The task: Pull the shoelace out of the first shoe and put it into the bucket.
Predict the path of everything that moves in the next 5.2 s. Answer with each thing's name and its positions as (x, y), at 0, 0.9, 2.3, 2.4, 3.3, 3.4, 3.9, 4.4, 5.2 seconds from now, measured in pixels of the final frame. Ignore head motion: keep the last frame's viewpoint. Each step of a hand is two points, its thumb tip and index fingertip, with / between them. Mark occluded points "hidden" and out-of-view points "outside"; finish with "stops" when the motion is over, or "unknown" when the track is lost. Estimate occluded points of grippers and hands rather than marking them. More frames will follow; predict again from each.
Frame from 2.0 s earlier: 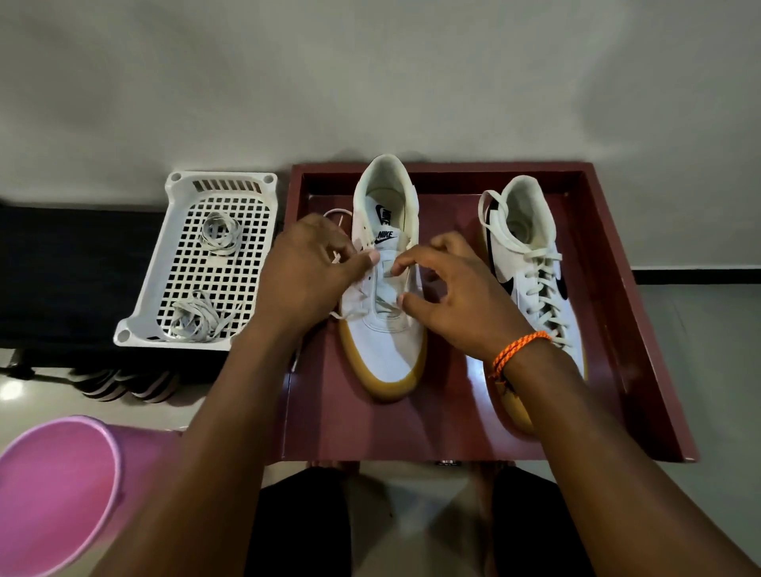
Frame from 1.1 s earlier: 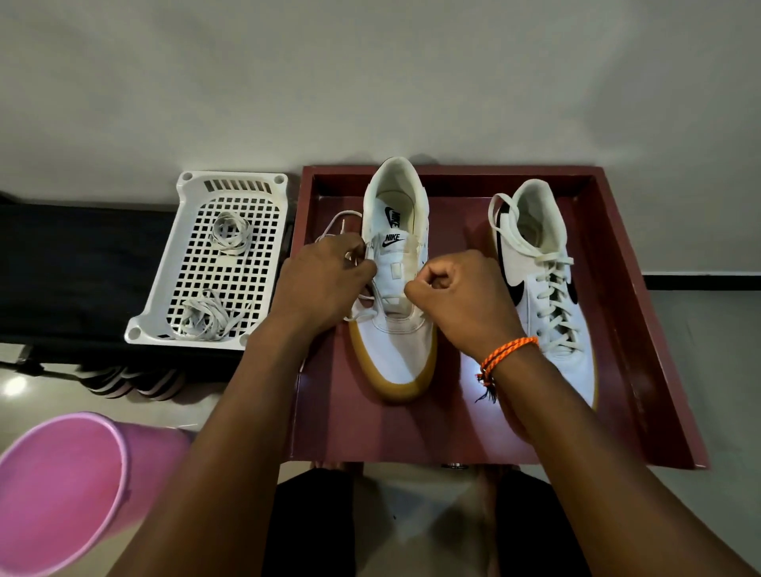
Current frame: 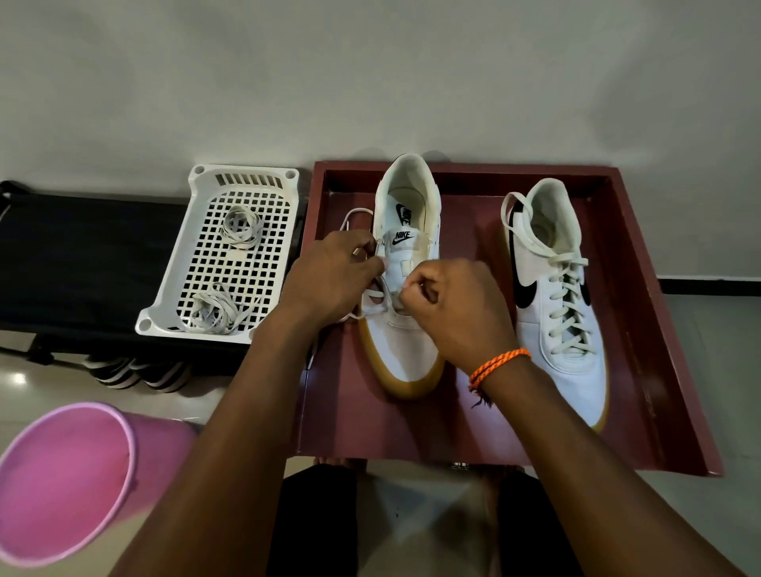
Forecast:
white shoelace: (383, 297) (377, 299) (376, 302) (378, 303) (378, 302) (381, 299) (404, 289) (407, 289) (385, 298)
right hand: (410, 284)/(411, 297) (408, 270)/(399, 274) (419, 270)/(417, 288) (431, 257)/(422, 268) (403, 292)/(413, 308) (403, 288)/(410, 309) (454, 244)/(431, 228) (429, 261)/(421, 284) (408, 269)/(401, 270)

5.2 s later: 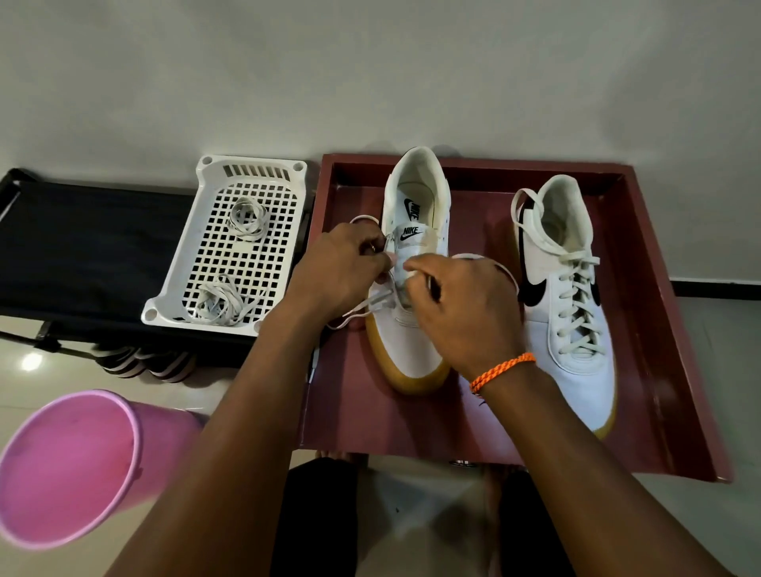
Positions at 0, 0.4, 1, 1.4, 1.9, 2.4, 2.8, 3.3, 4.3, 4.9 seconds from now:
white shoelace: (392, 293) (417, 280) (485, 260) (451, 320) (442, 312) (418, 305) (427, 301) (425, 296) (420, 296) (419, 293)
left hand: (385, 255)/(380, 264) (392, 256)/(387, 261) (392, 252)/(387, 233) (415, 309)/(426, 288) (409, 323)/(420, 314) (401, 302)/(384, 299) (411, 303)/(423, 254) (410, 287)/(415, 291) (422, 294)/(434, 288) (426, 294)/(434, 289)
right hand: (417, 265)/(408, 265) (439, 262)/(434, 290) (507, 254)/(490, 271) (474, 293)/(464, 278) (423, 337)/(421, 272) (417, 341)/(436, 289) (417, 340)/(437, 285) stops

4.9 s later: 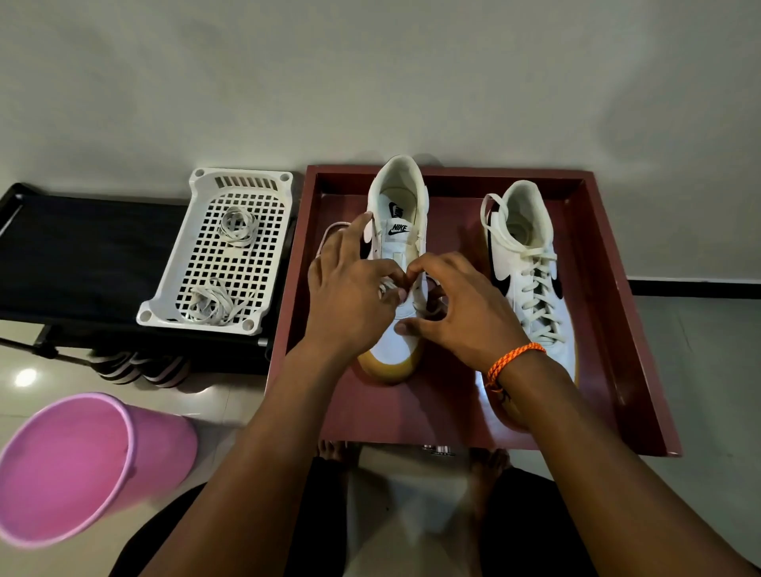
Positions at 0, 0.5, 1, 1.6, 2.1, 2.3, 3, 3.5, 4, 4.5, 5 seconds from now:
white shoelace: (392, 289) (391, 283) (384, 277) (391, 279) (403, 291) (385, 275) (384, 273) (399, 289) (399, 290) (390, 289) (375, 271)
left hand: (400, 291)/(407, 285) (375, 277)/(392, 261) (373, 259)/(378, 254) (381, 258)/(384, 263) (400, 290)/(404, 290) (374, 253)/(380, 251) (368, 255)/(381, 252) (394, 280)/(396, 284) (404, 292)/(404, 292) (404, 295)/(404, 290) (351, 256)/(363, 254)

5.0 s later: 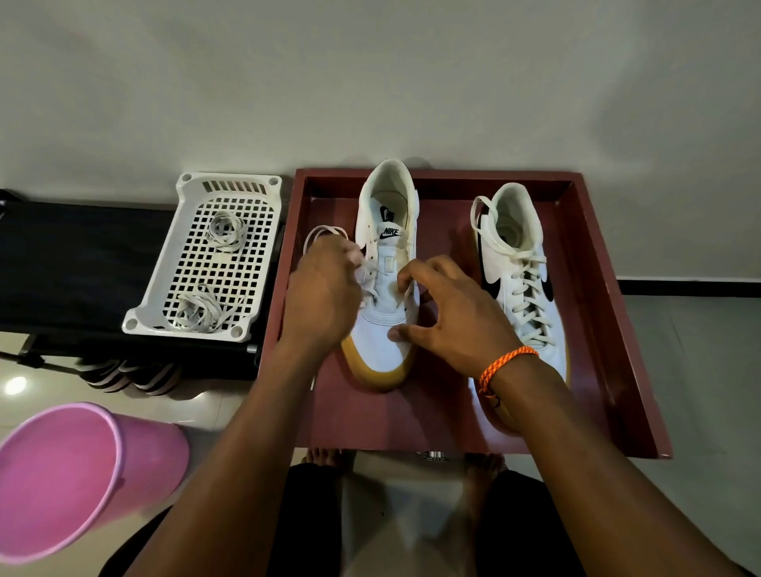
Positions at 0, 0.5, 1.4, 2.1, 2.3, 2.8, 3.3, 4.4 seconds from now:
white shoelace: (364, 276) (362, 288) (421, 262) (374, 273) (375, 274) (371, 275) (388, 284) (373, 290)
left hand: (340, 261)/(353, 258) (338, 280)/(379, 244) (372, 279)/(377, 258) (386, 289)/(358, 274) (379, 288)/(359, 277) (372, 293)/(362, 279) (368, 289)/(361, 279) (367, 286)/(374, 279)
right hand: (386, 335)/(403, 291) (377, 294)/(386, 279) (474, 234)/(476, 232) (382, 293)/(380, 288) (383, 299)/(384, 303) (393, 285)/(383, 282) (418, 278)/(425, 286) (378, 299)/(374, 290)

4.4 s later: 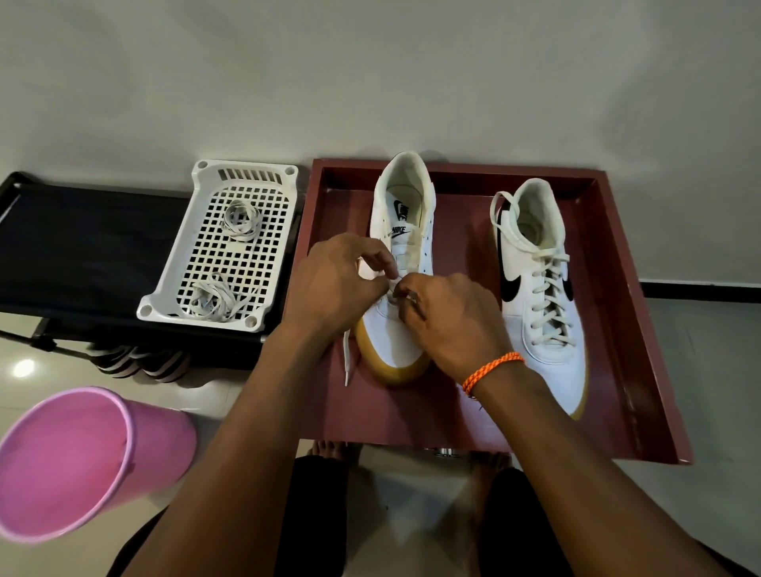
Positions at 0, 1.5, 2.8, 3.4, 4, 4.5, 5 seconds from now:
white shoelace: (392, 283) (412, 266) (422, 256) (425, 257) (434, 253) (428, 260) (437, 238)
left hand: (386, 280)/(394, 273) (383, 285)/(406, 249) (383, 285)/(405, 249) (383, 283)/(405, 250) (387, 283)/(408, 249) stops
right hand: (398, 293)/(393, 284) (418, 279)/(420, 279) (416, 278)/(413, 280) (408, 284)/(410, 287) (403, 289)/(405, 283) (440, 268)/(449, 275) (487, 224)/(477, 236)

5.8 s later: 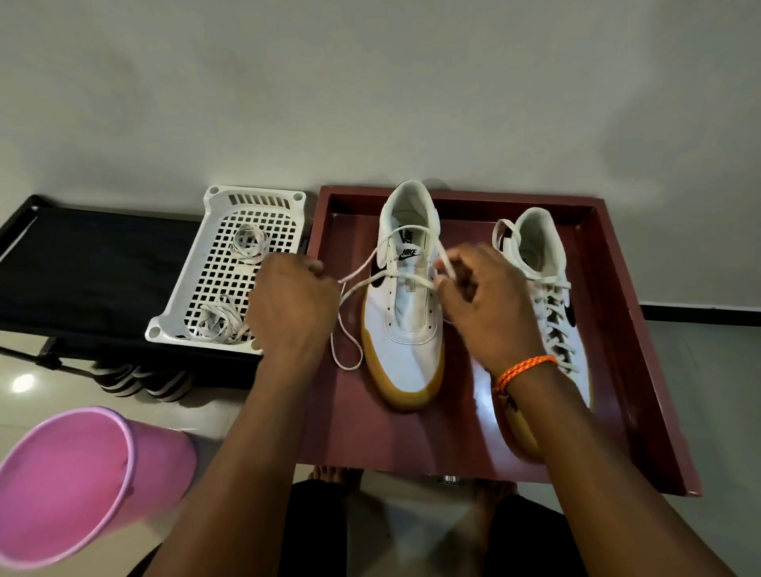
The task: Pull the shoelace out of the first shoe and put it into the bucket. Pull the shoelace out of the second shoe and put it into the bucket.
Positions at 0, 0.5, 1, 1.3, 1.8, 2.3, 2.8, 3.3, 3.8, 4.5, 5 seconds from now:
white Nike sneaker with gum sole: (404, 297) (404, 297) (404, 297) (404, 297) (404, 297) (404, 297) (404, 297) (404, 297) (404, 297) (411, 290) (356, 291)
white shoelace: (378, 271) (385, 286) (378, 284) (392, 269) (387, 273) (224, 329) (81, 402) (114, 481) stops
left hand: (316, 277)/(322, 264) (347, 300)/(336, 295) (357, 287)/(343, 301) (381, 262)/(383, 272) (370, 275)/(376, 288) (166, 328)/(195, 312) outside outside/(4, 451) (104, 327)/(117, 311) (398, 302)/(405, 252) (341, 291)/(349, 257)
right hand: (442, 274)/(441, 265) (414, 301)/(419, 285) (408, 298)/(411, 299) (404, 273)/(411, 294) (423, 250)/(421, 253) (169, 343)/(177, 326) (23, 418)/(26, 412) (36, 457)/(24, 453) (115, 314)/(90, 316) (409, 309)/(433, 284) (378, 301)/(398, 267)

